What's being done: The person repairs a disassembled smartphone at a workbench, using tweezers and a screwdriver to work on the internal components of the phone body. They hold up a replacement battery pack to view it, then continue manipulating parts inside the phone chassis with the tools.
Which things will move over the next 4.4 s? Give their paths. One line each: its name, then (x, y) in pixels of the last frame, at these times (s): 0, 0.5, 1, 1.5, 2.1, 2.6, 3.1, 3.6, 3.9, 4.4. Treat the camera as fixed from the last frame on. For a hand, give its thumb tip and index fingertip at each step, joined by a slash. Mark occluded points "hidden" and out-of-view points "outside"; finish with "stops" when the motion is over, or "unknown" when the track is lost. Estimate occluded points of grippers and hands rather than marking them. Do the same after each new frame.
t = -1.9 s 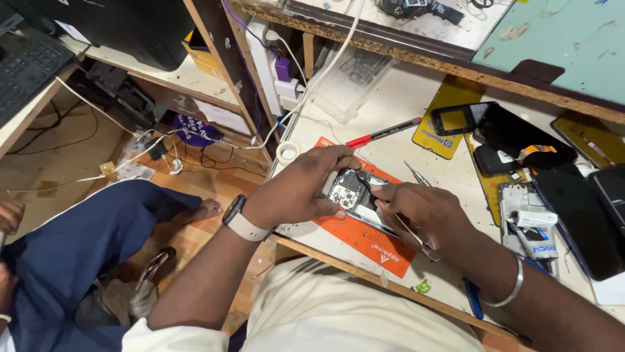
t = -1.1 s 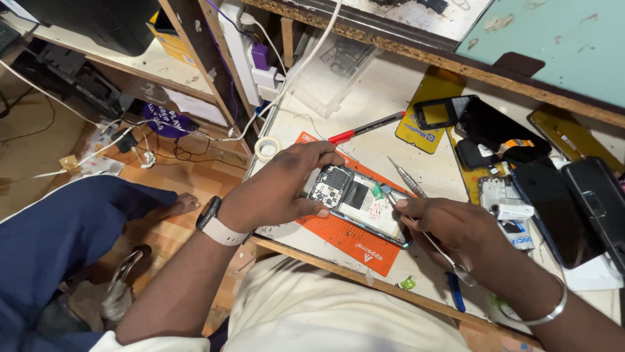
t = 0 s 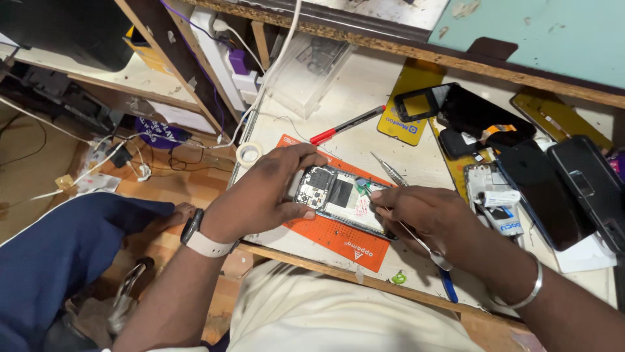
opened smartphone chassis: (347, 198) (353, 202) (358, 209) (353, 199) (350, 196) (345, 202) (343, 198) (346, 199) (348, 205) (354, 207)
slim metal prying tool: (408, 231) (426, 235) (440, 246) (395, 212) (399, 214) (384, 212) (376, 210) (398, 209) (386, 217) (399, 204)
left hand: (313, 219)/(317, 149) (316, 220)/(321, 155) (322, 226)/(326, 159) (320, 221)/(330, 154) (318, 216)/(322, 146) (315, 217)/(321, 151) (313, 219)/(323, 156) (324, 164)/(324, 163) (328, 147)/(315, 152) (334, 206)/(312, 182)
right hand: (389, 223)/(393, 216) (413, 236)/(421, 226) (422, 238)/(422, 231) (379, 210)/(366, 201) (375, 207)/(381, 201) (357, 204)/(373, 201) (350, 203)/(358, 200) (368, 199)/(376, 190) (365, 208)/(373, 203) (375, 200)/(379, 192)

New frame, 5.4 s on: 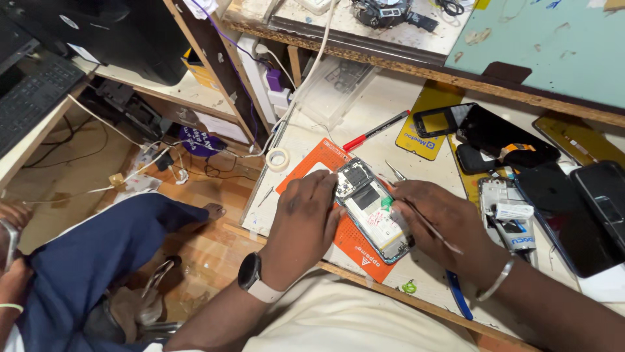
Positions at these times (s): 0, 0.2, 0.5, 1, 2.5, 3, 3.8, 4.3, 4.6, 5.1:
slim metal prying tool: (421, 217) (416, 228) (417, 229) (411, 226) (399, 219) (397, 217) (391, 208) (396, 206) (394, 204) (399, 215)
left hand: (345, 210)/(336, 171) (382, 242)/(342, 171) (389, 247)/(343, 175) (385, 245)/(347, 177) (384, 240)/(347, 174) (383, 241)/(346, 173) (383, 241)/(348, 175) (382, 239)/(346, 171) stops
right hand: (398, 210)/(396, 193) (393, 215)/(390, 198) (393, 215)/(391, 201) (392, 219)/(386, 201) (382, 214)/(376, 191) (380, 206)/(376, 192) (378, 206)/(372, 184) (377, 205)/(370, 181) (373, 196)/(368, 176) (377, 206)/(372, 186)

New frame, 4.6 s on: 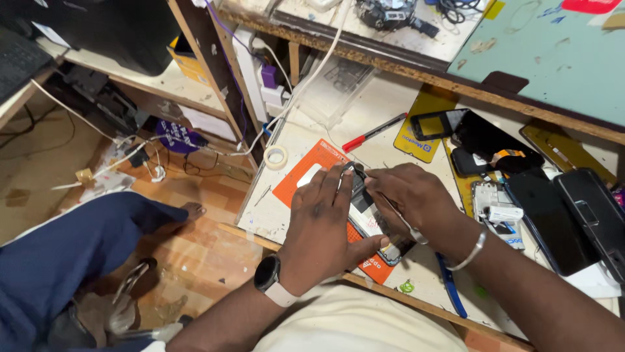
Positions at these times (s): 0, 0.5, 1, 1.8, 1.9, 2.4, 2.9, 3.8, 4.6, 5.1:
slim metal prying tool: (394, 207) (400, 218) (397, 221) (393, 212) (389, 210) (400, 222) (397, 219) (395, 207) (395, 208) (395, 217)
right hand: (373, 198)/(369, 178) (377, 209)/(374, 188) (378, 209)/(376, 194) (374, 203)/(372, 185) (374, 211)/(372, 189) (378, 214)/(374, 191) (379, 211)/(375, 188) (375, 200)/(371, 182) (375, 203)/(374, 182) (376, 205)/(374, 190)

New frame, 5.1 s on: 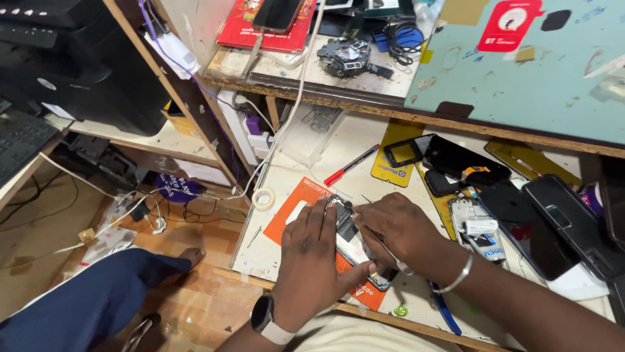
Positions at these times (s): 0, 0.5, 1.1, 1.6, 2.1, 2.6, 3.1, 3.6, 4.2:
opened smartphone chassis: (354, 241) (361, 236) (366, 236) (369, 235) stops
slim metal prying tool: (381, 242) (402, 233) hidden hidden hidden hidden (542, 197) (440, 200) (413, 222)
left hand: (372, 266)/(328, 206) (375, 262)/(330, 203) (377, 261)/(330, 202) (378, 260)/(331, 202) (377, 261)/(332, 202) (380, 259)/(339, 199) stops
right hand: (362, 232)/(357, 218) (385, 222)/(380, 210) outside/(595, 182) unknown

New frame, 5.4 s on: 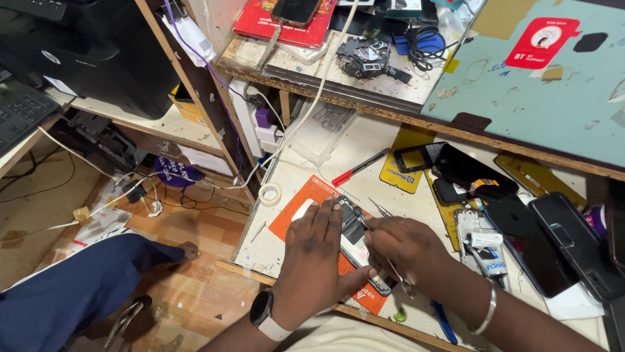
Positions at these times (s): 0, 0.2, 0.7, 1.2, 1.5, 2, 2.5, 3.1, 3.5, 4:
slim metal prying tool: (389, 259) (383, 254) (391, 256) (388, 255) (392, 259) (387, 256) (378, 249) (391, 260) (388, 258) (377, 253)
right hand: (372, 249)/(371, 238) (372, 250)/(370, 236) (371, 249)/(378, 242) (368, 244)/(387, 247) (371, 251)/(376, 244) (369, 250)/(378, 244) (370, 254)/(381, 245) (374, 254)/(375, 243) stops

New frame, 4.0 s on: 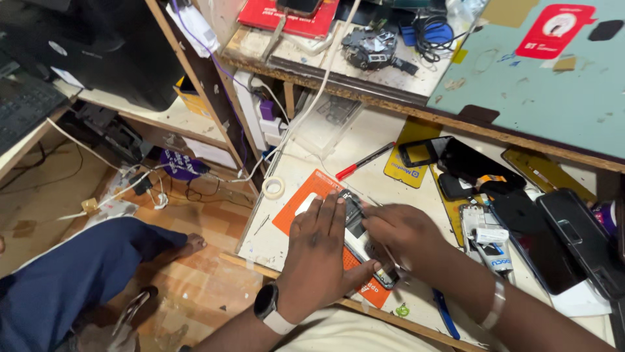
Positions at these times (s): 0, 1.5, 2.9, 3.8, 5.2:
slim metal prying tool: (384, 246) (411, 260) (449, 252) (423, 249) (413, 267)
left hand: (375, 266)/(337, 200) (376, 266)/(336, 200) (358, 203)/(353, 195) (349, 186)/(338, 187) (324, 145)/(310, 165)
right hand: (374, 249)/(379, 236) (390, 249)/(393, 240) (421, 231)/(422, 220) (401, 240)/(403, 231) (380, 267)/(401, 247)

